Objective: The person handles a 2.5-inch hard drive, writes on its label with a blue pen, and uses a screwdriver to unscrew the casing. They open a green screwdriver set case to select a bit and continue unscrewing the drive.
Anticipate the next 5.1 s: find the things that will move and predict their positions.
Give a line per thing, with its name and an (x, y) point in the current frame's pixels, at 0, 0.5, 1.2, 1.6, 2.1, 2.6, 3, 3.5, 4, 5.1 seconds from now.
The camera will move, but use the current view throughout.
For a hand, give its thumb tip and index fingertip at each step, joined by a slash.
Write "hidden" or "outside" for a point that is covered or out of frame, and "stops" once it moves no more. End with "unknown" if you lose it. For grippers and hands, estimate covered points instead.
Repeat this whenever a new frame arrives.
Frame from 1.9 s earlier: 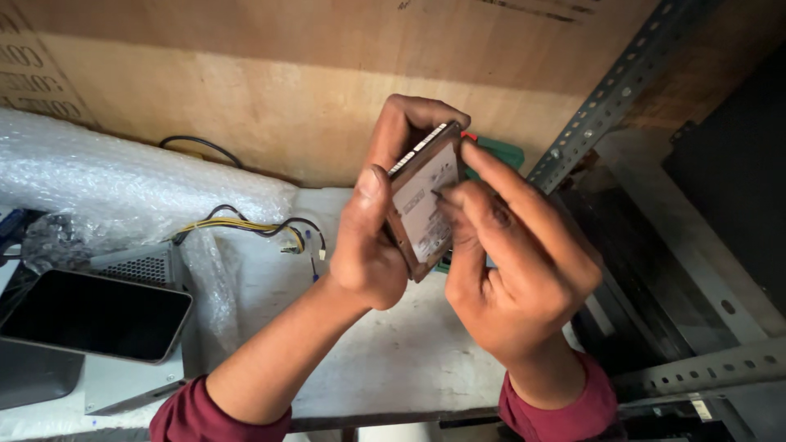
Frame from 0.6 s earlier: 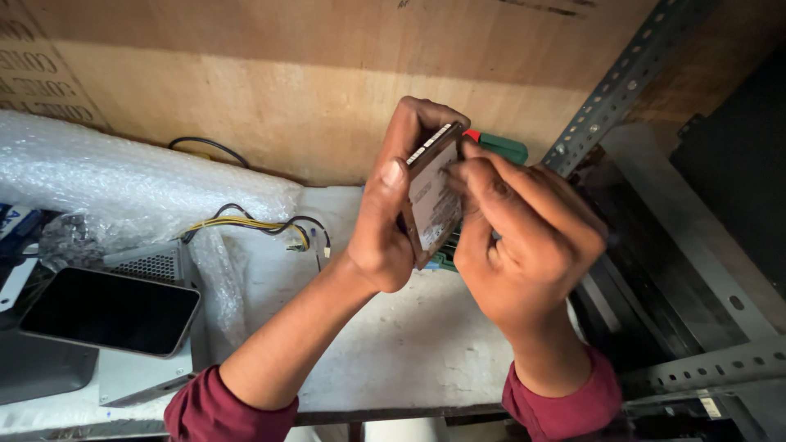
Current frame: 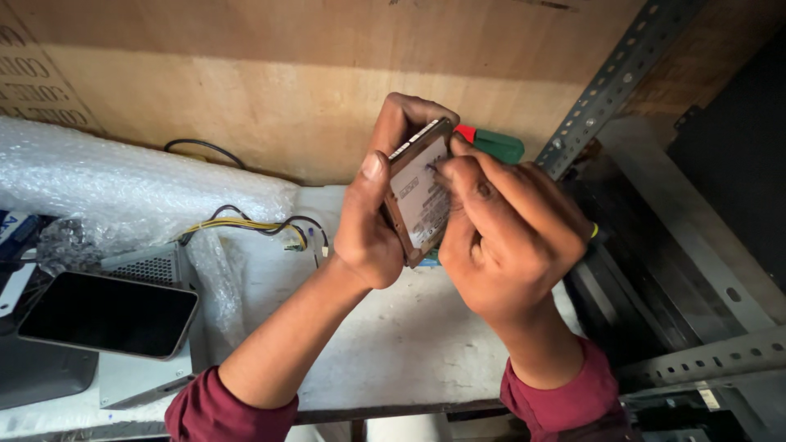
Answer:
2.5-inch hard drive: (419, 192) (419, 194) (423, 196) (425, 197) (429, 207) (427, 219) (430, 221) (428, 211) (425, 201) (420, 219)
green and black screwdriver: (592, 230) (609, 212) (615, 215) (619, 193) (555, 197) (503, 200) (503, 204) (461, 203) (617, 230) (459, 220)
left hand: (377, 160)/(442, 140) (363, 151)/(451, 144) (368, 158)/(452, 147) (369, 148)/(454, 146) (356, 150)/(466, 161) (349, 150)/(481, 171) (355, 155)/(483, 178) (360, 162)/(476, 169) (375, 172)/(469, 143) (345, 152)/(469, 167)
right hand: (461, 170)/(458, 155) (470, 169)/(455, 158) (472, 165)/(459, 156) (466, 159)/(456, 160) (491, 177)/(496, 158) (499, 193)/(510, 179) (501, 197)/(514, 180) (491, 194)/(486, 186) (465, 180)/(465, 178) (476, 206)/(482, 195)

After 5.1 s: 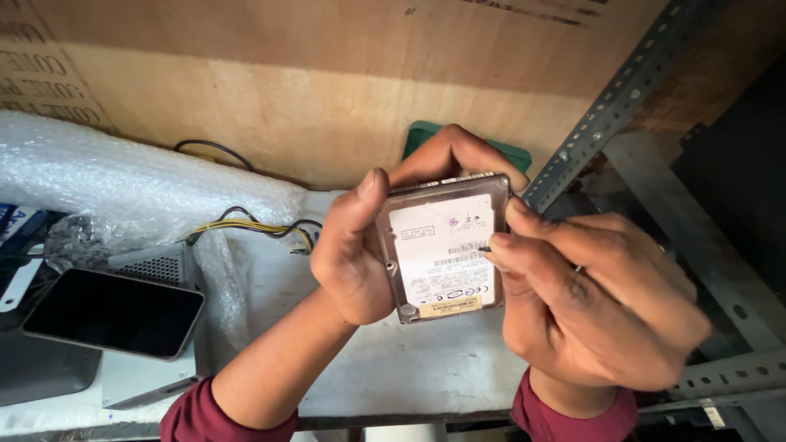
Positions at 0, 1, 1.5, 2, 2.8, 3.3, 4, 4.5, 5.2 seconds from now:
2.5-inch hard drive: (445, 249) (452, 246) (472, 202) (454, 205) (391, 173) (452, 232) (460, 243) (462, 247) (451, 231)
green and black screwdriver: (485, 249) (670, 286) (637, 313) (610, 337) (590, 262) (541, 207) hidden hidden hidden
left hand: (368, 176)/(497, 190) (393, 191)/(511, 197) (447, 230)/(489, 170) (437, 210)/(475, 149) (298, 128)/(418, 100) (359, 149)/(504, 158) (369, 154)/(519, 175) (370, 157)/(523, 174) (368, 149)/(506, 158)
right hand: (505, 235)/(513, 225) (503, 224)/(500, 215) (510, 218)/(504, 207) (488, 224)/(480, 196) (464, 242)/(464, 239) (548, 209)/(571, 191) (538, 230)/(555, 209) (532, 230)/(548, 216) (505, 234)/(503, 220)

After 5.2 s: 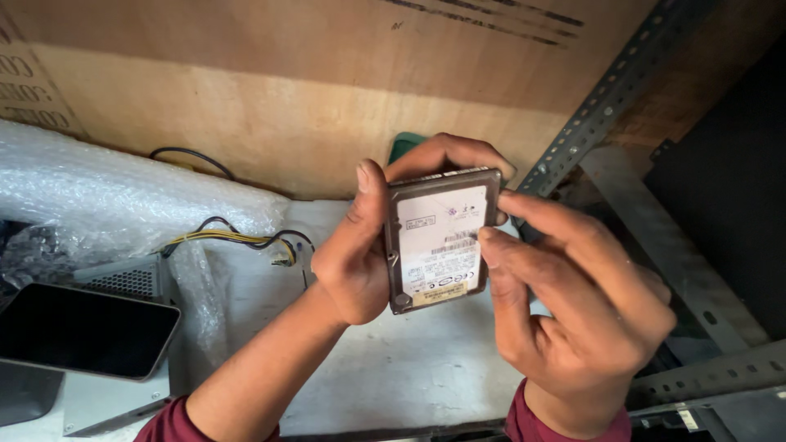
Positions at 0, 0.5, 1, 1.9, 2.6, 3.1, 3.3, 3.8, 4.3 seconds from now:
2.5-inch hard drive: (441, 241) (448, 241) (427, 216) (418, 194) (430, 203) (432, 201) (434, 196) (435, 192) (440, 191)
left hand: (358, 160)/(492, 169) (369, 168)/(493, 176) (336, 115)/(470, 148) (318, 112)/(438, 125) (331, 115)/(459, 141) (328, 127)/(446, 136) (324, 128)/(439, 138) (323, 133)/(436, 143) (326, 136)/(436, 145)
right hand: (493, 243)/(491, 229) (506, 233)/(503, 234) (448, 293)/(481, 202) (443, 259)/(497, 213) (452, 264)/(510, 224) (471, 238)/(498, 196) (488, 195)/(498, 181) (487, 180)/(495, 176) (506, 194)/(505, 176)

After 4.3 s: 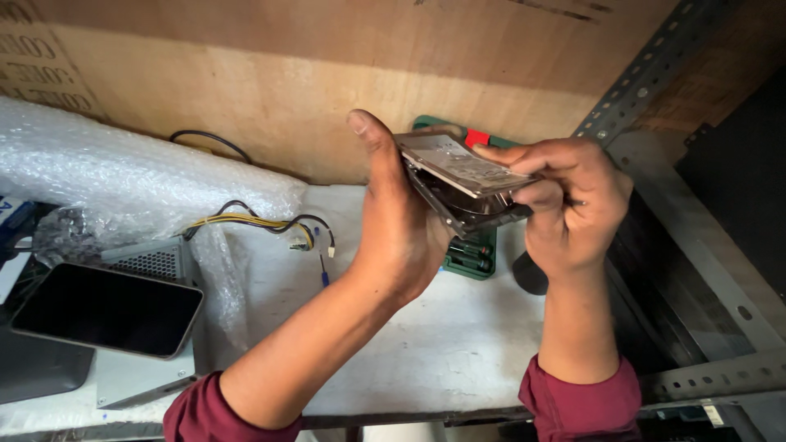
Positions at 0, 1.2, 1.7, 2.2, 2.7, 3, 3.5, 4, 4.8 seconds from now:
2.5-inch hard drive: (461, 179) (466, 195) (463, 195) (457, 191) (457, 194) (475, 209) (503, 196) (500, 189) (509, 186)
left hand: (348, 123)/(456, 133) (363, 114)/(487, 138) (365, 106)/(488, 139) (357, 110)/(488, 123) (369, 103)/(509, 119) (407, 132)/(518, 141) (514, 197)/(521, 126) (518, 197)/(513, 146) (518, 182)/(506, 164)
right hand: (528, 181)/(525, 165) (497, 254)/(533, 199) (498, 263)/(524, 200) (494, 269)/(513, 195) (490, 265)/(529, 185) (509, 177)/(538, 150) (544, 157)/(535, 164) (550, 157)/(537, 163) (594, 163)/(568, 145)

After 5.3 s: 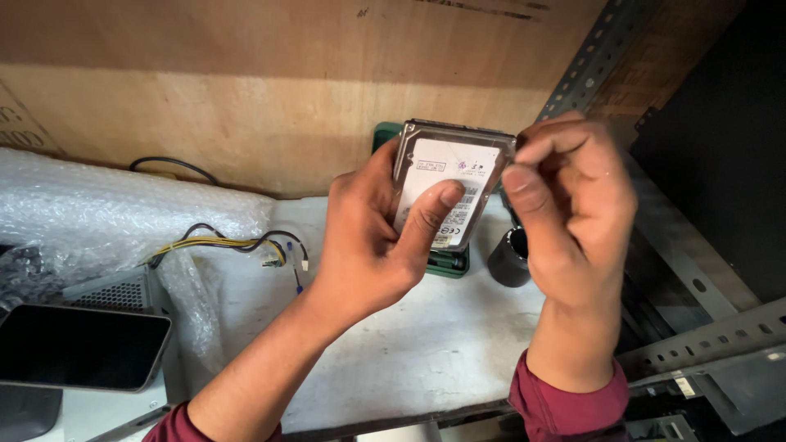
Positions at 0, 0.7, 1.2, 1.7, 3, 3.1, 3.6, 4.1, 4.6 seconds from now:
2.5-inch hard drive: (450, 183) (451, 182) (452, 185) (434, 172) (441, 202) (446, 206) (460, 215) (467, 213) (476, 209)
green and black screwdriver: hidden hidden hidden hidden hidden hidden hidden (584, 313) (684, 236)
left hand: (458, 186)/(448, 155) (457, 194)/(445, 161) (458, 194)/(442, 164) (442, 175)/(426, 156) (452, 192)/(448, 181) (457, 200)/(450, 187) (464, 222)/(452, 205) (463, 208)/(464, 188) (462, 202)/(467, 167)
right hand: (513, 175)/(531, 161) (498, 187)/(501, 169) (493, 185)/(494, 168) (486, 168)/(477, 143) (480, 199)/(492, 188) (502, 196)/(515, 187) (556, 181)/(564, 186) (612, 193)/(639, 174) (578, 208)/(589, 195)

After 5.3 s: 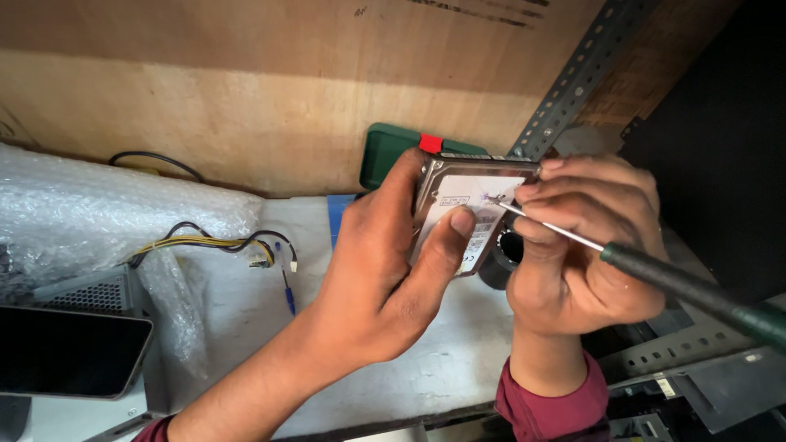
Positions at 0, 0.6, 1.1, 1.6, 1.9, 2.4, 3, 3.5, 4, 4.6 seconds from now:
2.5-inch hard drive: (473, 212) (471, 208) (463, 207) (467, 215) (474, 224) (471, 222) (462, 223) (463, 226) (462, 225) (460, 216)
green and black screwdriver: (639, 265) (632, 273) (625, 263) (642, 234) (663, 262) (649, 278) (649, 299) (641, 311) (628, 308) (629, 267)
left hand: (464, 216)/(459, 181) (463, 209)/(452, 184) (458, 208)/(440, 192) (460, 210)/(457, 182) (457, 217)/(468, 187) (459, 215)/(466, 186) (471, 221)/(461, 198) (473, 232)/(455, 206) (468, 228)/(454, 194) (467, 226)/(436, 204)
right hand: (510, 213)/(532, 199) (507, 209)/(529, 192) (503, 197)/(511, 189) (525, 190)/(531, 189) (553, 208)/(555, 209) (535, 213)/(546, 213) (538, 224)/(545, 227) (529, 229)/(542, 235) (515, 228)/(531, 234) (505, 218)/(518, 212)

